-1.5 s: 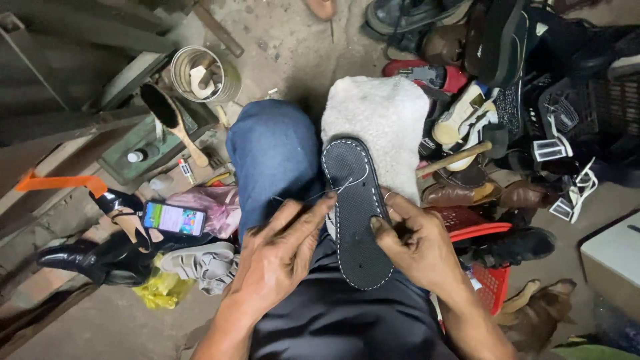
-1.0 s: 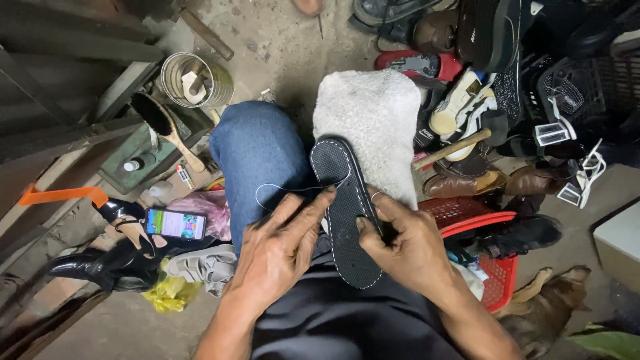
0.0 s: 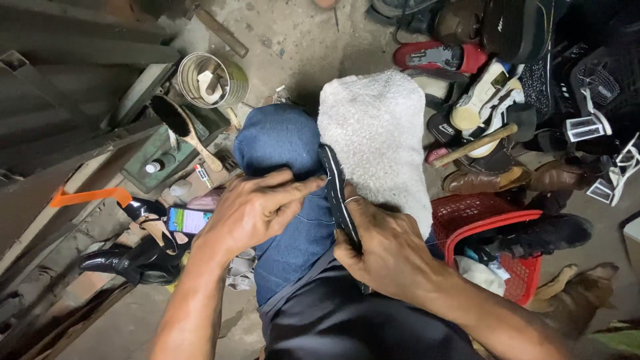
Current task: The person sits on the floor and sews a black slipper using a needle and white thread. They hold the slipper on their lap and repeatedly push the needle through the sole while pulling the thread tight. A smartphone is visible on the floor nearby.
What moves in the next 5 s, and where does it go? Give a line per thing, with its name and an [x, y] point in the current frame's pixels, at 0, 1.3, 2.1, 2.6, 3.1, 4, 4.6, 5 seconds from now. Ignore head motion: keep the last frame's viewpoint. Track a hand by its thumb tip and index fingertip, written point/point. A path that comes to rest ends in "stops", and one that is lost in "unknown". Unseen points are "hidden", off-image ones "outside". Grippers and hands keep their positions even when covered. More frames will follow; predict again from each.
black slipper sole: [341, 208] [341, 221] [341, 221] [341, 221] [345, 222] [351, 224] stops
metal sewing needle (awl): [326, 179] [319, 180] [262, 203] [286, 205] [326, 225] [323, 191] [334, 196] [348, 189]
white thread: [318, 219] [348, 211] [301, 184] [310, 188] [305, 198] [324, 182] [308, 180] [331, 169]
left hand: [300, 200]/[320, 185] [312, 187]/[318, 189] [279, 217]/[245, 227] [304, 203]/[298, 193] [324, 236]/[322, 250] [314, 196]/[317, 188] [337, 203]/[339, 197] [332, 180]/[335, 181]
right hand: [338, 233]/[342, 188] [359, 227]/[350, 219] [358, 190]/[344, 185] [360, 243]/[361, 233] [338, 218]/[341, 176] [350, 208]/[354, 177] [353, 208]/[357, 178] [357, 207]/[359, 175]

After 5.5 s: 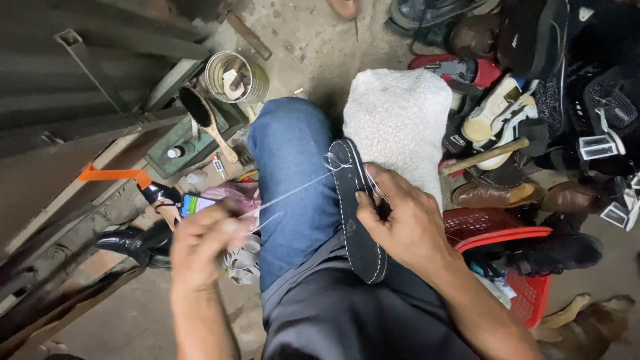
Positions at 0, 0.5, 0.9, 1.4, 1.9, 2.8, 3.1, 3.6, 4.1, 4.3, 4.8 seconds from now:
metal sewing needle (awl): [346, 188] [337, 196] [329, 203] [345, 197] [352, 179] [350, 183] [335, 181] [338, 171] [332, 174] [333, 174] [325, 181]
white thread: [300, 188] [308, 173] [366, 171] [333, 170] [312, 165] [312, 165] [312, 165] [354, 169] [347, 169] stops
left hand: [233, 223]/[236, 243] [255, 193]/[242, 182] [324, 193]/[333, 183] [326, 193]/[335, 175] [323, 217]/[338, 191] [319, 215]/[339, 190] [301, 204]/[324, 187] [305, 190]/[331, 177] [323, 183]/[327, 174] [322, 181]/[332, 183] [331, 191]/[320, 184]
right hand: [361, 194]/[366, 169] [351, 198]/[359, 171] [457, 176]/[451, 196] [382, 214]/[381, 195] [385, 218]/[380, 184] [377, 230]/[382, 188] [354, 237]/[362, 189] [365, 217]/[367, 221] [363, 205]/[360, 197] [368, 194]/[359, 186] [370, 190]/[359, 151]

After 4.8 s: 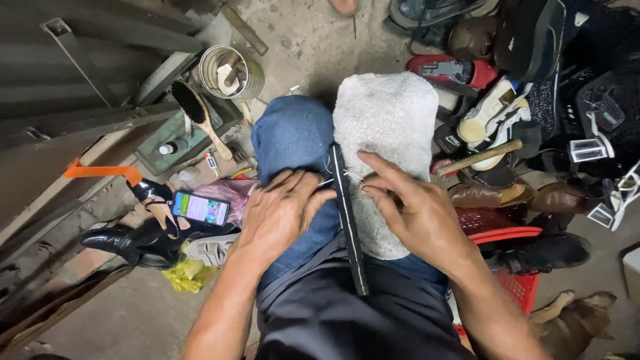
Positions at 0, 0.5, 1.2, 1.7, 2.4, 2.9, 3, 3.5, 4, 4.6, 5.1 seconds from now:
black slipper sole: [348, 219] [348, 219] [351, 219] [353, 221] [355, 219] [355, 219] [355, 219] [355, 219] [380, 214] [387, 219] [377, 216]
metal sewing needle (awl): [326, 183] [293, 193] [338, 223] [351, 187] [341, 197] [333, 203] [335, 205] [339, 209] [351, 183] [370, 186] [358, 188]
white thread: [349, 175] [315, 178] [323, 180] [338, 169] [330, 182] [333, 181] [337, 179] [366, 184] [320, 176] stops
left hand: [332, 193]/[320, 186] [302, 199]/[282, 210] [329, 224]/[328, 224] [335, 180]/[337, 175] [256, 202]/[257, 182] [321, 202]/[333, 192] [323, 195]/[334, 187] [319, 205]/[340, 181] [328, 219]/[340, 185] [341, 222]/[363, 191] [315, 218]/[347, 191]
right hand: [372, 193]/[362, 154] [373, 220]/[364, 218] [347, 239]/[356, 186] [355, 237]/[360, 189] [437, 180]/[447, 174] [379, 205]/[385, 220] [397, 217]/[388, 233] [379, 226]/[369, 214] [413, 237]/[396, 202] [426, 240]/[408, 205] [390, 261]/[396, 201]

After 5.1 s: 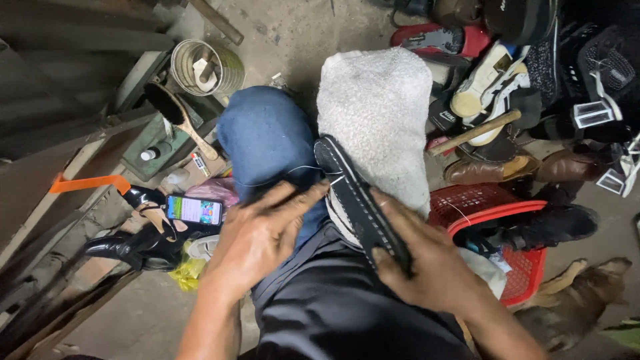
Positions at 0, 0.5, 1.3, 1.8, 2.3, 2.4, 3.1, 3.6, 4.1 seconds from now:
black slipper sole: [361, 207] [339, 206] [329, 210] [329, 210] [329, 210] [329, 210] [327, 215] [336, 217] [327, 219]
metal sewing needle (awl): [336, 181] [321, 172] [307, 176] [310, 175] [252, 199] [266, 199] [313, 226] [329, 187] [179, 219]
white thread: [295, 170] [295, 170] [323, 178] [333, 175] [291, 178] [285, 178] [287, 187] [306, 172] [301, 179]
left hand: [294, 216]/[323, 186] [296, 188]/[319, 171] [298, 184]/[304, 177] [298, 183]/[305, 187] [272, 213]/[239, 216] [285, 213]/[259, 214] [312, 222]/[301, 236] [317, 184]/[316, 179] [187, 223]/[193, 218]
right hand: [376, 254]/[378, 191] [343, 255]/[348, 194] [352, 223]/[340, 221] [353, 193]/[336, 160] [350, 191]/[340, 169] [351, 198]/[334, 194] [322, 250]/[333, 179] [341, 242]/[346, 196] [440, 161]/[450, 151]

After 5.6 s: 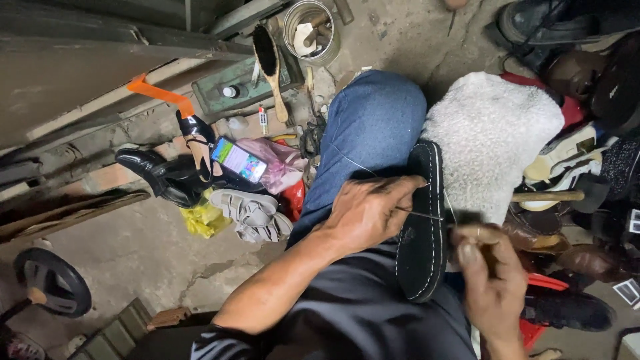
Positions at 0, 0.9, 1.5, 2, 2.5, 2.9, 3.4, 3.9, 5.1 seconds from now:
black slipper sole: [423, 222] [451, 217] [469, 214] [471, 215] [468, 215] [466, 215] [470, 225] [444, 222] [409, 212]
metal sewing needle (awl): [420, 214] [426, 178] [457, 184] [458, 180] [457, 180] [459, 179] [442, 176] [435, 171] [415, 173]
white thread: [438, 185] [416, 177] [397, 161] [397, 161] [397, 161] [397, 161] [397, 161] [397, 161] [429, 186]
left hand: [395, 203]/[423, 181] [408, 198]/[422, 159] [413, 213]/[439, 190] [415, 206]/[444, 183] [413, 207]/[444, 183] [416, 205]/[448, 182] [395, 200]/[429, 181] [400, 182]/[432, 171] [406, 175]/[402, 179]
right hand: [467, 249]/[459, 236] [452, 264]/[463, 230] [508, 252]/[503, 255] [510, 255]/[510, 263] [509, 255]/[502, 255] [506, 256]/[499, 244] [460, 279]/[497, 212] [433, 281]/[465, 208] [433, 200]/[432, 171]

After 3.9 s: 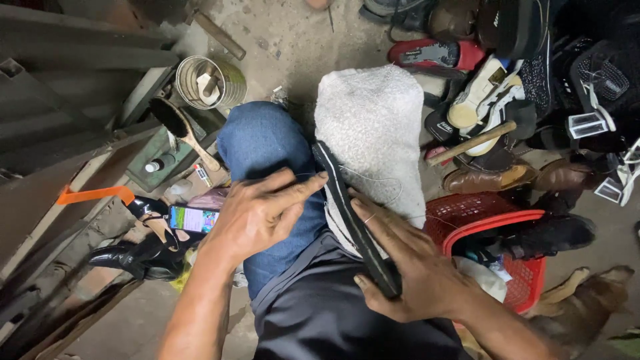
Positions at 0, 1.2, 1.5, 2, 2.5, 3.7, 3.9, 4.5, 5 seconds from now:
black slipper sole: [355, 220] [329, 220] [329, 220] [329, 220] [329, 220] [336, 218] stops
metal sewing needle (awl): [327, 177] [309, 187] [300, 193] [272, 205] [290, 230] hidden hidden [309, 205] [330, 207]
white thread: [368, 178] [332, 191] [332, 188] [290, 188] [300, 197] [316, 187] [313, 187] [321, 189] [320, 186]
left hand: [302, 199]/[322, 180] [299, 193]/[303, 196] [309, 206]/[291, 201] [279, 212]/[274, 225] [299, 228]/[291, 242] [298, 227]/[307, 220] [286, 220]/[293, 202] [319, 208]/[314, 212] [306, 211]/[316, 191]
right hand: [360, 281]/[358, 203] [339, 203]/[324, 179] [346, 205]/[331, 172] [363, 236]/[362, 238] [389, 217]/[385, 212] [337, 264]/[353, 195] [337, 261]/[349, 197] [354, 248]/[350, 203] [352, 245]/[348, 201]

